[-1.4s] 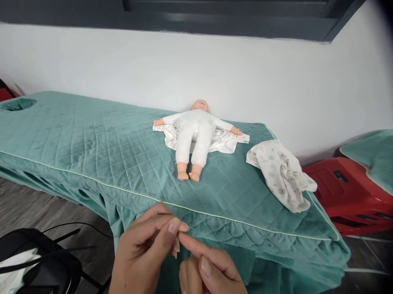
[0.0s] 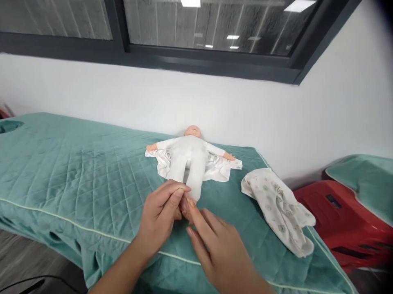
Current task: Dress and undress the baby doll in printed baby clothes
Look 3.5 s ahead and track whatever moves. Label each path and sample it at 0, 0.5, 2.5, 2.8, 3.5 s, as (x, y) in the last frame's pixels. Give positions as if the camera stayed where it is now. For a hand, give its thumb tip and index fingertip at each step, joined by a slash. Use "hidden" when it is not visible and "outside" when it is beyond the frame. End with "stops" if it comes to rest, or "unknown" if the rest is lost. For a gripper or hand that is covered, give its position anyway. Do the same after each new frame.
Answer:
baby doll with white cloth body: (189, 154) (189, 154) hidden (115, 138) (116, 141)
white baby shirt: (214, 168) (214, 168) (214, 168) (214, 168) (196, 166)
left hand: (182, 190)/(192, 195) (179, 140)/(180, 140) unknown
right hand: (193, 231)/(185, 198) (202, 143)/(202, 133) unknown

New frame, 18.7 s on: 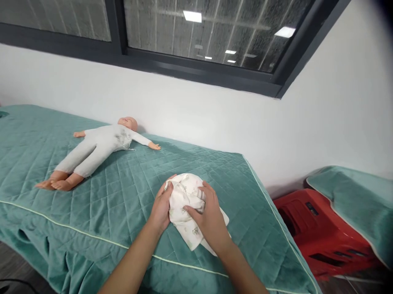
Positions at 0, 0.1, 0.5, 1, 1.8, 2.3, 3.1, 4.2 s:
cream printed baby wrap top: (185, 206) (184, 205) (189, 211) (186, 202) (178, 203) (182, 202) (181, 203) (206, 175)
small cream baby pants: hidden hidden hidden hidden (202, 193) (259, 204) (263, 208) (263, 208)
left hand: (174, 182)/(176, 176) (170, 180)/(171, 175) (167, 180)/(171, 176) (171, 180)/(176, 175) (170, 183)/(176, 178) (169, 183)/(176, 178) (168, 193)/(171, 186) (154, 145)/(157, 141)
right hand: (190, 206)/(197, 191) (192, 207)/(198, 197) (216, 174)/(214, 177) (174, 128)/(163, 124) (210, 192)/(207, 188) (265, 203)/(261, 190) (190, 174)/(191, 176) (267, 166)/(250, 162)

